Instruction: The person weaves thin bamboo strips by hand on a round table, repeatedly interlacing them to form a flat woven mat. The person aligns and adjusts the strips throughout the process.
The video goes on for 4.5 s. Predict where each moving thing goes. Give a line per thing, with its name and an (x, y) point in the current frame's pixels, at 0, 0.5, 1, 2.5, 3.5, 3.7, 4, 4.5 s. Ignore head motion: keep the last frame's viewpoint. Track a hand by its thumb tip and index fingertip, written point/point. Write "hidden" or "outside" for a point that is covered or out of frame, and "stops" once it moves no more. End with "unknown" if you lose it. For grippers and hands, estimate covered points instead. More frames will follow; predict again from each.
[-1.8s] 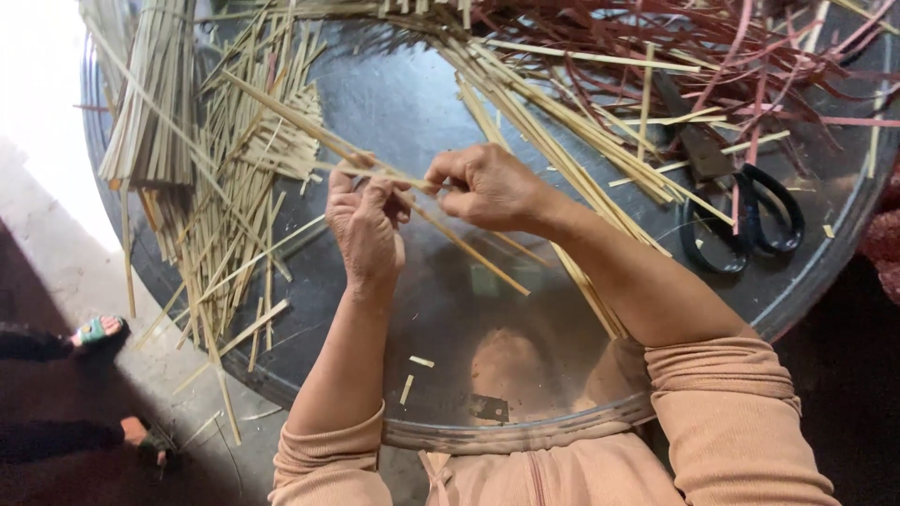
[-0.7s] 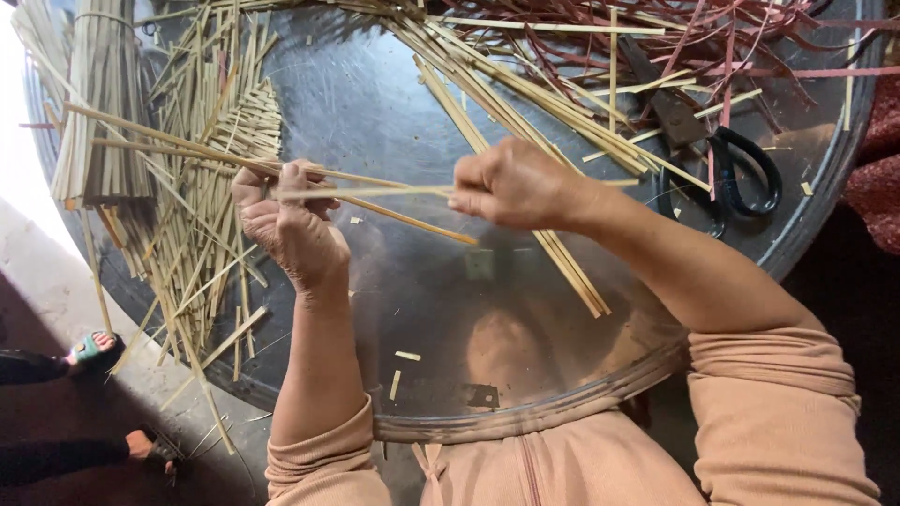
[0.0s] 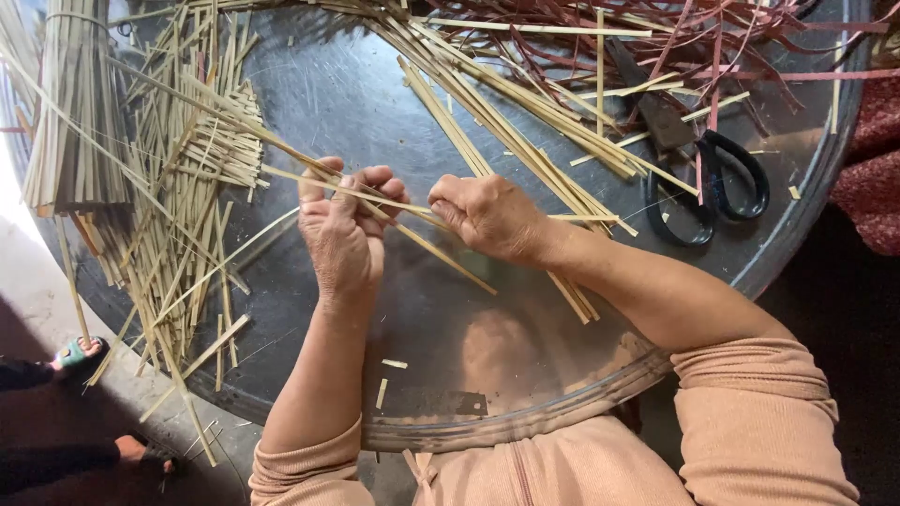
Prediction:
pair of bamboo strips: (321, 171) (381, 179) (405, 189) (383, 178) (392, 177) (394, 176) (404, 187) (412, 187)
thin bamboo strip: (436, 212) (434, 198) (451, 182) (414, 209) (427, 196) (430, 197) (446, 198) (453, 195)
left hand: (345, 175)/(332, 164) (395, 184)/(390, 172) (421, 196)/(416, 187) (401, 185)/(391, 180) (371, 175)/(364, 187) (364, 175)/(354, 183) (382, 190)/(367, 175) (390, 197)/(382, 162)
right hand: (434, 201)/(439, 207) (438, 195)/(430, 195) (443, 180)/(432, 177) (448, 212)/(426, 204) (459, 192)/(448, 190) (462, 192)/(448, 190) (470, 199)/(462, 199) (475, 195)/(476, 198)

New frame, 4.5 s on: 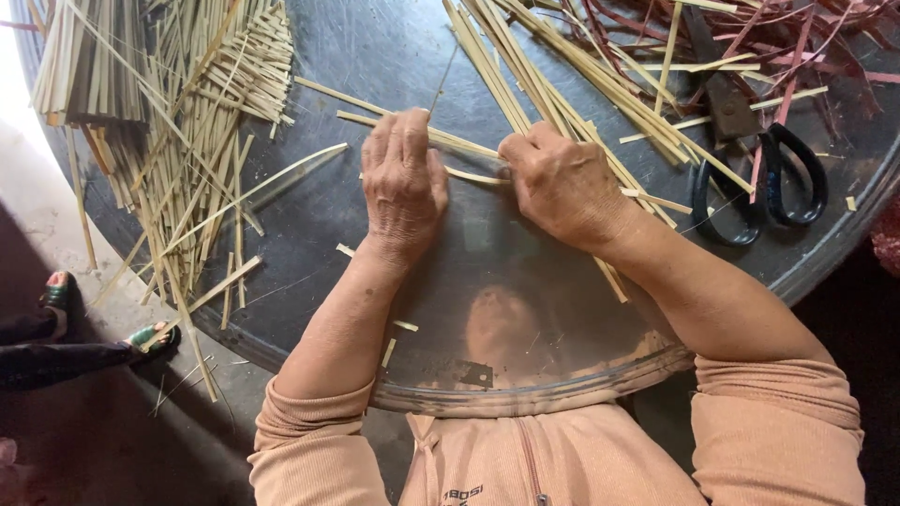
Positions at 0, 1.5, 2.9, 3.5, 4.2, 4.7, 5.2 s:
pair of bamboo strips: (450, 143) (430, 146) (436, 151) (438, 161) (436, 164) (448, 170) (451, 174)
thin bamboo strip: (492, 159) (438, 161) (445, 189) (445, 188) (440, 184) (449, 193) (451, 189)
left hand: (424, 152)/(423, 111) (421, 167)/(377, 139) (436, 167)/(439, 144) (431, 164)/(434, 152) (429, 160)/(431, 150) (433, 164)/(441, 148) (383, 143)/(384, 129)
right hand: (515, 162)/(515, 165) (463, 182)/(456, 175) (499, 187)/(499, 184) (496, 212)/(503, 211) (501, 226)/(492, 218) (515, 251)/(498, 239) (522, 247)/(506, 243)

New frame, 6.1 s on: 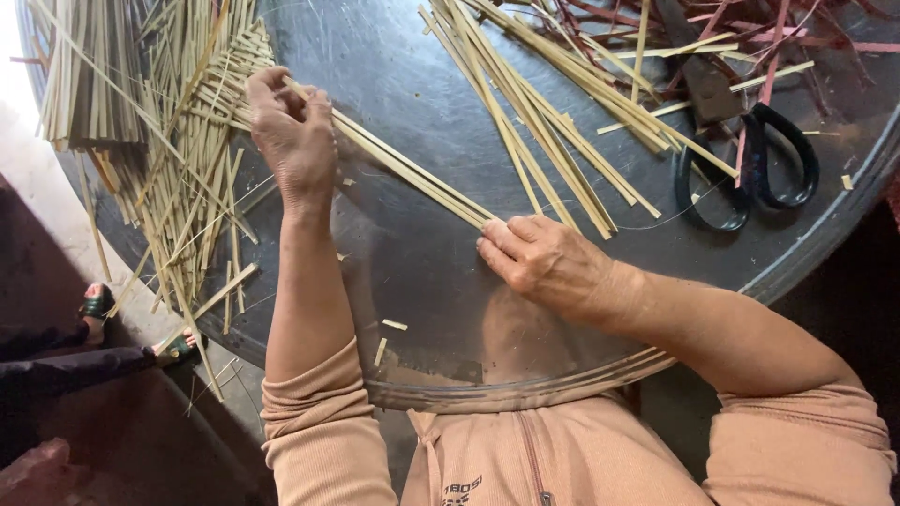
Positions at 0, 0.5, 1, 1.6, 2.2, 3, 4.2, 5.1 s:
left hand: (313, 92)/(292, 74) (308, 116)/(297, 101) (314, 108)/(312, 104) (453, 215)/(452, 190) (454, 214)/(454, 188) (455, 218)/(448, 198) (453, 218)/(452, 200) (450, 207)/(451, 197)
right hand: (506, 245)/(483, 242) (507, 248)/(481, 240) (507, 246)/(480, 239) (507, 252)/(478, 241) (506, 217)/(488, 214) (496, 226)/(496, 219) (499, 225)/(476, 218) (505, 238)/(489, 232)

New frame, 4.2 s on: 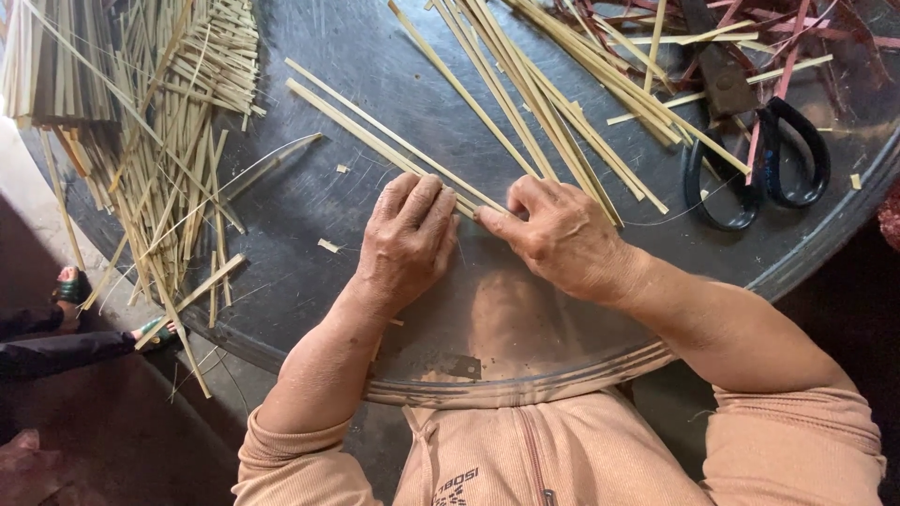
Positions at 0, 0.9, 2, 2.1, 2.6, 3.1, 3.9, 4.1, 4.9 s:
thin bamboo strip: (492, 128) (492, 128) (492, 128) (492, 128) (492, 128) (492, 128) (494, 132) (496, 134) (429, 161)
left hand: (456, 213)/(455, 193) (452, 200)/(454, 190) (454, 199)/(457, 177) (455, 200)/(457, 178) (455, 198)/(457, 183) (455, 199)/(457, 188) (453, 199)/(456, 190) (455, 200)/(457, 188) (450, 198)/(454, 170)
right hand: (504, 220)/(481, 212) (509, 233)/(493, 226) (508, 224)/(499, 215) (510, 225)/(501, 216) (514, 232)/(511, 226) (517, 234)/(514, 234) (545, 189)/(552, 186) (551, 186)/(559, 189) (486, 199)/(473, 188)

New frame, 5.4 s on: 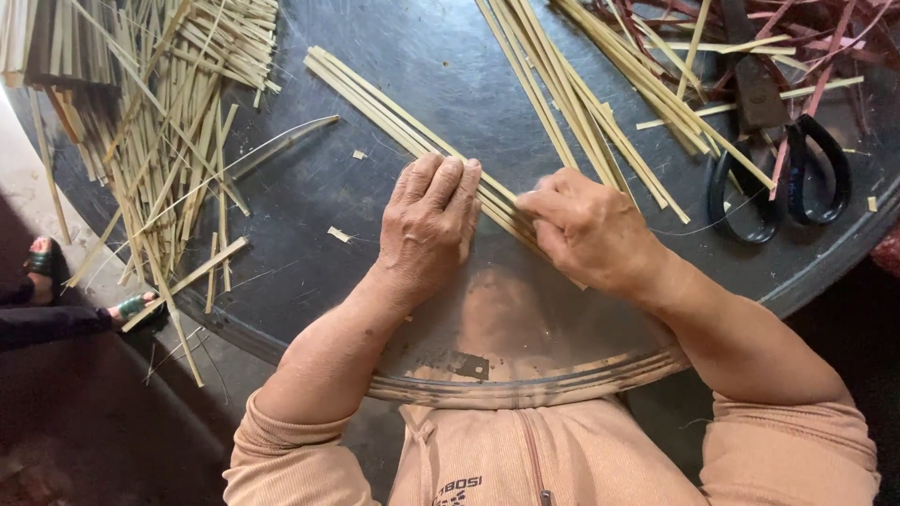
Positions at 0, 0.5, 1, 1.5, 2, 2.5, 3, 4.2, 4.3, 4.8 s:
pair of bamboo strips: (541, 110) (541, 110) (541, 110) (541, 110) (541, 110) (541, 110) (508, 131) (465, 151) stops
right hand: (534, 218)/(518, 208) (531, 220)/(522, 216) (530, 222)/(520, 219) (527, 227)/(519, 219) (526, 226)/(524, 220) (547, 202)/(549, 195) (548, 187)/(541, 172) (524, 196)/(516, 191) stops

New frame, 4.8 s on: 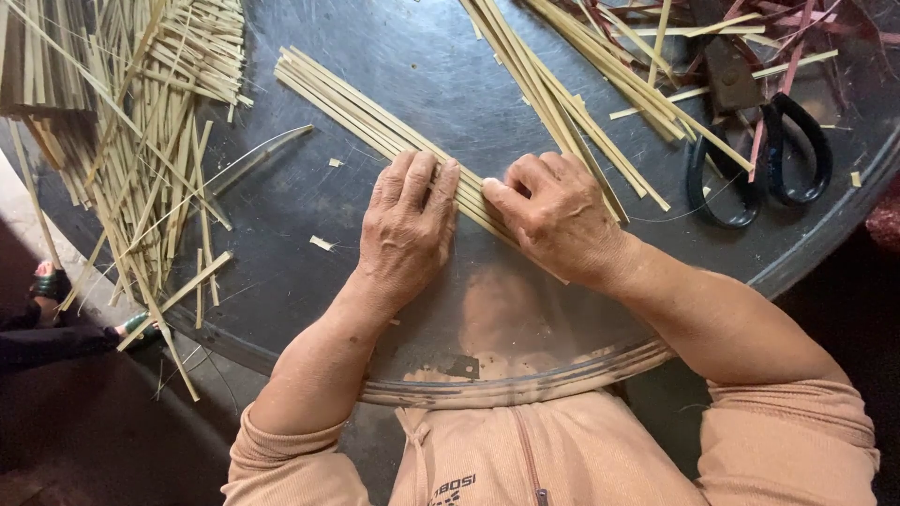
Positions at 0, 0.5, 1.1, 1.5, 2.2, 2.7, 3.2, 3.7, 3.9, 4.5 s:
thin bamboo strip: hidden hidden hidden (598, 59) (592, 86) (460, 132) (450, 139) (453, 139) (438, 126) (442, 129)
thin bamboo strip: hidden hidden hidden (602, 56) (595, 83) (464, 129) (450, 133) (458, 125) (478, 118) (458, 120)
right hand: (497, 196)/(490, 192) (568, 142)/(570, 127) (576, 119)/(588, 114) (613, 105)/(615, 113) (615, 108)/(607, 115) (519, 165)/(522, 167) (506, 170)/(505, 168) (517, 168)/(506, 160) (530, 162)/(517, 154) (508, 158)/(501, 146)

